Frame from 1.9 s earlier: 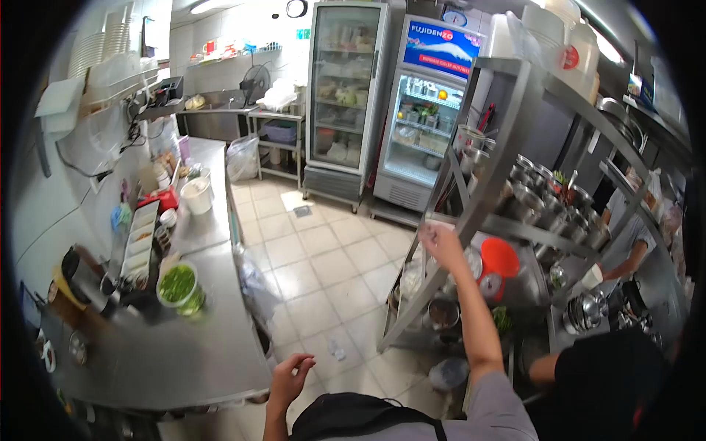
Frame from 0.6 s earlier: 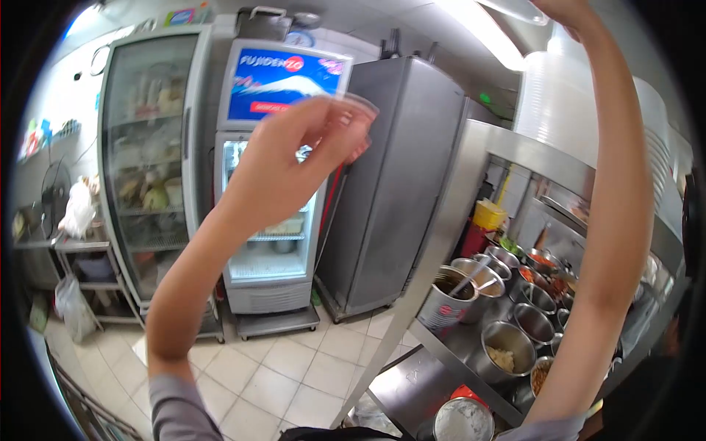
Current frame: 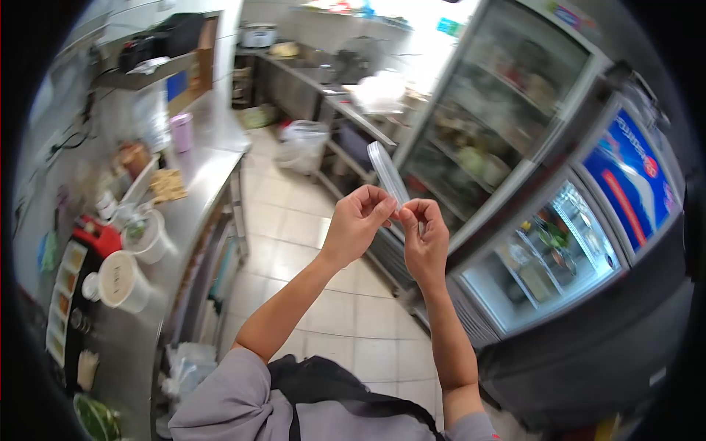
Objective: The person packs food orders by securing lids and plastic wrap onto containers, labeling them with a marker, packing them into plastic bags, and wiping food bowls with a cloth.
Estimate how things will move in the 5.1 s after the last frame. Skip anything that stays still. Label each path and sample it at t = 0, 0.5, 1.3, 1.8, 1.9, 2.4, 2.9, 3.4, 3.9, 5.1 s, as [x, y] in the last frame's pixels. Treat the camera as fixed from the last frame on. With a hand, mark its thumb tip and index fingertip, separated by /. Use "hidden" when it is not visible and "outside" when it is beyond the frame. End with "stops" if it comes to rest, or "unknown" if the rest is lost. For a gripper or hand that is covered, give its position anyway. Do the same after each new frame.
clear round plastic lid: [389, 176] [212, 157] [202, 156] [179, 182] [165, 199] [183, 341] outside outside outside [106, 369]
clear round plastic lid: [385, 176] [182, 186] [168, 209] [87, 385] outside hidden hidden hidden hidden hidden
left hand: [392, 199]/[391, 204] [177, 214]/[176, 218] [141, 225]/[147, 226] [124, 391]/[126, 418] [159, 435]/outside unknown
right hand: [402, 210]/[406, 211] [240, 155]/[237, 158] [213, 142]/[209, 148] [173, 159]/[175, 169] [161, 170]/[164, 179] [165, 311]/[167, 315] outside outside [104, 427]/[110, 429] [98, 213]/[102, 191]

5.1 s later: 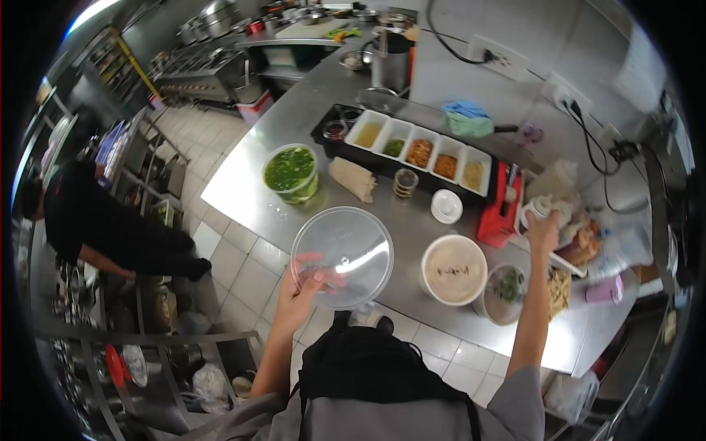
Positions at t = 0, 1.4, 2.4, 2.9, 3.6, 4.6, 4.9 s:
clear round plastic lid: [342, 257] [232, 142] [292, 162] [294, 169] [318, 204] [292, 186] [293, 186]
clear tub of green soup: [292, 174] [292, 174] [292, 174] [292, 174] [300, 183] [295, 190] [303, 198]
squeeze bottle with white top: [537, 213] [523, 167] [536, 205] [539, 219] stops
left hand: [315, 273]/[311, 256] [227, 171]/[229, 161] [280, 184]/[287, 172] [291, 182]/[293, 166] [317, 180]/[319, 159] [298, 159]/[303, 157] [301, 156]/[305, 158]
right hand: [529, 213]/[552, 213] [511, 167]/[534, 163] [549, 222]/[573, 221] [361, 255]/[380, 246] [349, 273]/[366, 263] [316, 165]/[316, 178] [317, 163]/[323, 174]

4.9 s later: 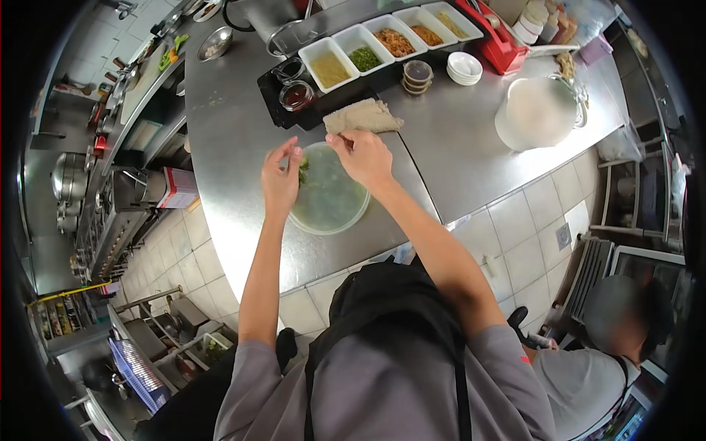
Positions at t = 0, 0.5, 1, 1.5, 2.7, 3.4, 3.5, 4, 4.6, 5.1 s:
clear round plastic lid: [325, 189] [326, 186] [328, 188] [325, 183] [326, 176] [321, 186] [305, 198] [299, 203] [307, 193] [314, 182]
clear tub of green soup: [327, 192] [326, 190] [316, 187] [311, 176] [329, 175] [327, 190] [311, 199] [305, 205] [312, 194] [318, 184]
beige wiping cloth: [362, 117] [348, 122] [367, 186] [369, 170] [349, 218] [330, 234] [319, 229] [259, 196] [262, 225] [265, 244]
left hand: [296, 154]/[297, 153] [361, 201]/[347, 163] [348, 184]/[339, 151] [339, 184]/[343, 151] [299, 160]/[300, 140] [275, 176]/[272, 154] [268, 214]/[256, 191] [226, 207]/[261, 192] [286, 205]/[270, 175] [166, 210]/[184, 179]
right hand: [329, 138]/[341, 144] [361, 127]/[362, 118] [380, 194]/[388, 171] [376, 178]/[375, 165] [357, 221]/[368, 199] [335, 228]/[357, 212] [323, 241]/[344, 229] [268, 216]/[254, 200] [346, 222]/[357, 203] [261, 255]/[245, 234]

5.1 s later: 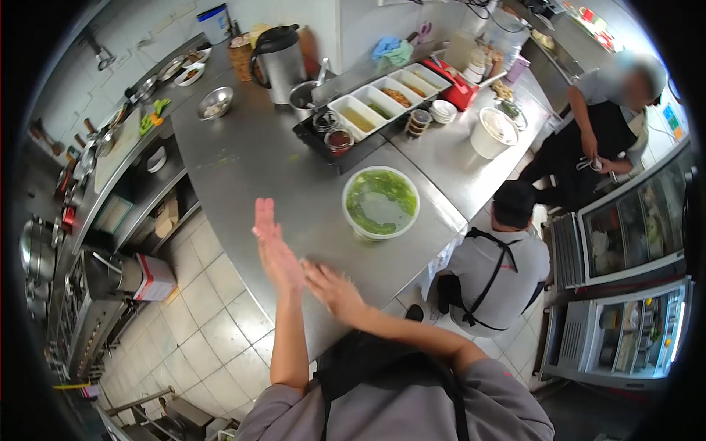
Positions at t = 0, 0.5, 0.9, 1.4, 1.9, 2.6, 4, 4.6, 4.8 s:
beige wiping cloth: [329, 280] [281, 316] [443, 222] [464, 161] [467, 168] stops
white tub with handwritten lid: [494, 132] [494, 132] [494, 132] [494, 132] [494, 132] [510, 110] [512, 98] stops
shallow white bowl with clear lid: [511, 116] [511, 116] [511, 116] [511, 116] [517, 110] [521, 106] [529, 92] stops
small plastic bag of green garnish: [510, 109] [510, 109] [510, 109] [510, 109] [515, 103] [518, 102] [524, 88] stops
strip of clear tape: hidden hidden hidden hidden hidden hidden hidden [521, 132] [505, 124]
left hand: [256, 227]/[260, 203] [205, 310]/[205, 280] [253, 275]/[257, 255] [369, 217]/[351, 193] [437, 205]/[430, 184] [514, 127]/[495, 119] [473, 91]/[476, 93] [476, 92]/[478, 92] [471, 102]/[474, 102]
right hand: [325, 294]/[307, 274] [288, 335]/[268, 327] [452, 240]/[443, 224] [464, 168]/[462, 156] [520, 117]/[523, 114] [534, 112]/[530, 113] [507, 110]/[507, 118] [535, 138]/[536, 147] [533, 140]/[533, 149]

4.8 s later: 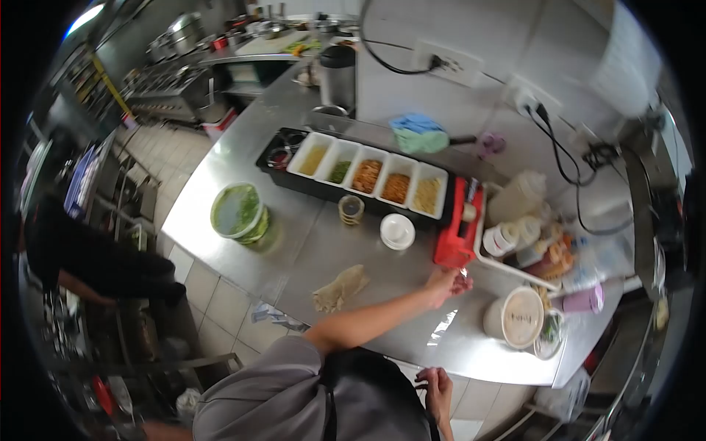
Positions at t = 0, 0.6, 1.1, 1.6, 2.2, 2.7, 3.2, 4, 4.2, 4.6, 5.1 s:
clear round plastic lid: [235, 211] [235, 211] [240, 211] [241, 212] [245, 223] [336, 282] [366, 287] [366, 287] [366, 287] [366, 287] [371, 294]
clear tub of green soup: [242, 215] [242, 215] [241, 214] [242, 214] [248, 227] [336, 283] [357, 283] [357, 283] [357, 283] [357, 283] [365, 293]
beige wiping cloth: [340, 289] [340, 289] [340, 289] [336, 285] [318, 224] stops
strip of clear tape: [446, 320] [330, 265] [253, 222] hidden hidden hidden hidden hidden hidden hidden hidden
left hand: [457, 265]/[462, 268] [204, 180]/[193, 173] [219, 206]/[218, 197] [206, 195]/[218, 194] [218, 217]/[222, 222] [299, 274]/[298, 284] [444, 285]/[447, 277] [481, 182]/[484, 175] [489, 105]/[489, 100] [488, 262]/[489, 251] [354, 263]/[351, 256]
right hand: [433, 367]/[423, 375] [269, 223]/[276, 235] [260, 222]/[268, 232] [309, 275]/[316, 278] [264, 220]/[273, 227] [368, 284]/[372, 289] [465, 244]/[471, 247] [446, 377]/[435, 382] [432, 375]/[424, 379] [412, 356]/[409, 360] [402, 368]/[401, 363]

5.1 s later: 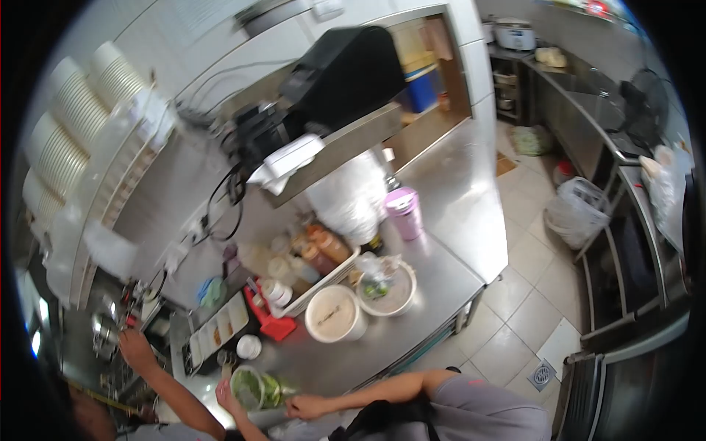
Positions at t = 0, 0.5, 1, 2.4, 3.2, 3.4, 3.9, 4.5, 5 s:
clear round plastic lid: [247, 389] [248, 388] [252, 379] [264, 374] [278, 372] [278, 372] [325, 379] [479, 244] [466, 200]
clear tub of green soup: [256, 390] [255, 389] [256, 381] [265, 376] [278, 373] [279, 372] [327, 380] [478, 246] [466, 202]
black marker pen: [252, 287] [252, 287] [252, 287] [252, 287] [212, 291] [296, 346] [350, 351] [513, 232] [503, 188]
strip of clear tape: [290, 382] [279, 381] [269, 380] hidden hidden hidden hidden hidden hidden
left hand: [225, 382]/[224, 380] [225, 394]/[223, 392] [226, 378]/[224, 375] [242, 374]/[259, 373] [261, 377]/[274, 380] [260, 373]/[265, 373] [307, 400]/[309, 400] [462, 267]/[458, 268] [451, 218]/[442, 219]
right hand: [283, 413]/[293, 411] [284, 407]/[292, 407] [278, 379]/[292, 383] [280, 350]/[284, 348] [217, 295]/[214, 286] [283, 350]/[294, 342] [343, 364]/[353, 361] [496, 227]/[501, 231] [488, 178]/[490, 186]

